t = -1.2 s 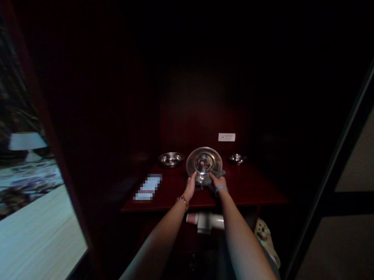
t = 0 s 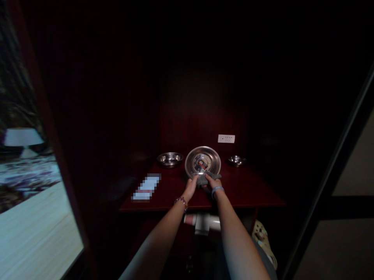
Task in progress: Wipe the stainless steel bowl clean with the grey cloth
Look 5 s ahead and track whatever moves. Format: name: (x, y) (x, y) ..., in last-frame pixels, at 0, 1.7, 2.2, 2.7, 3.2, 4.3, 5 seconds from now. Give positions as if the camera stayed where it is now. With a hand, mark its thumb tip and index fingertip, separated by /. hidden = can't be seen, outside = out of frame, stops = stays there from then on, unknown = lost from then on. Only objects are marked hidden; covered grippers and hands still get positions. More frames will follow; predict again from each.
left hand: (199, 175)/(202, 176) (206, 178)/(206, 175) stops

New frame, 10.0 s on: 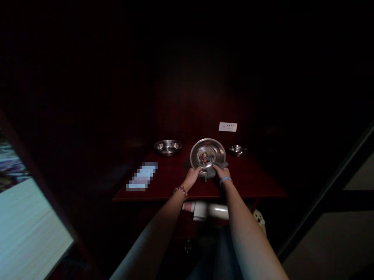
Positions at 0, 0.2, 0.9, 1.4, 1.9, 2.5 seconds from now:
left hand: (202, 168)/(204, 166) (202, 164)/(203, 162) (208, 168)/(208, 163) (206, 168)/(207, 169) (199, 163)/(199, 168) (197, 159)/(200, 161)

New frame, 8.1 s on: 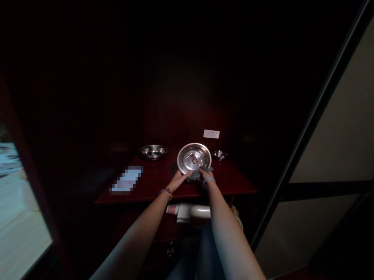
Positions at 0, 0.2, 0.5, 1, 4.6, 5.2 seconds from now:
right hand: (197, 168)/(199, 169) (197, 169)/(198, 170) (200, 170)/(201, 170) (194, 169)/(195, 169) (198, 169)/(199, 170) (187, 170)/(188, 173)

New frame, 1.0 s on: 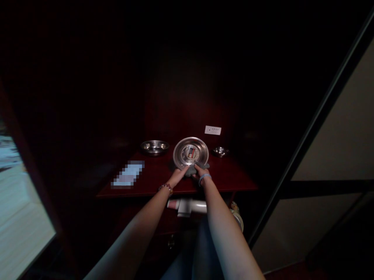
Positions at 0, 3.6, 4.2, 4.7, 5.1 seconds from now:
grey cloth: (195, 169) (198, 170) (194, 169) (200, 169) (205, 168)
right hand: (195, 165)/(195, 166) (198, 165)/(199, 166) (188, 166)/(189, 169) (201, 166)/(202, 168) (203, 165)/(204, 167)

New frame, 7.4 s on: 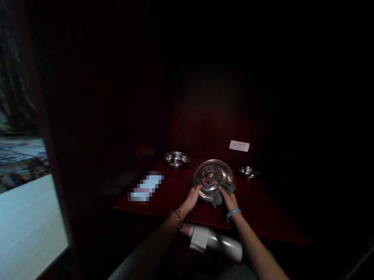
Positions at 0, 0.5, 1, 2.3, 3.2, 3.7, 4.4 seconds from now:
large stainless steel bowl with sticker: (213, 179) (216, 178) (217, 178) (216, 179) (217, 178) (222, 178) (222, 178)
left hand: (200, 187)/(204, 187) (210, 188)/(208, 181) (210, 190)/(212, 186) (209, 189)/(210, 187) (209, 189)/(207, 182) (219, 195)/(215, 194) (215, 193)/(215, 201)

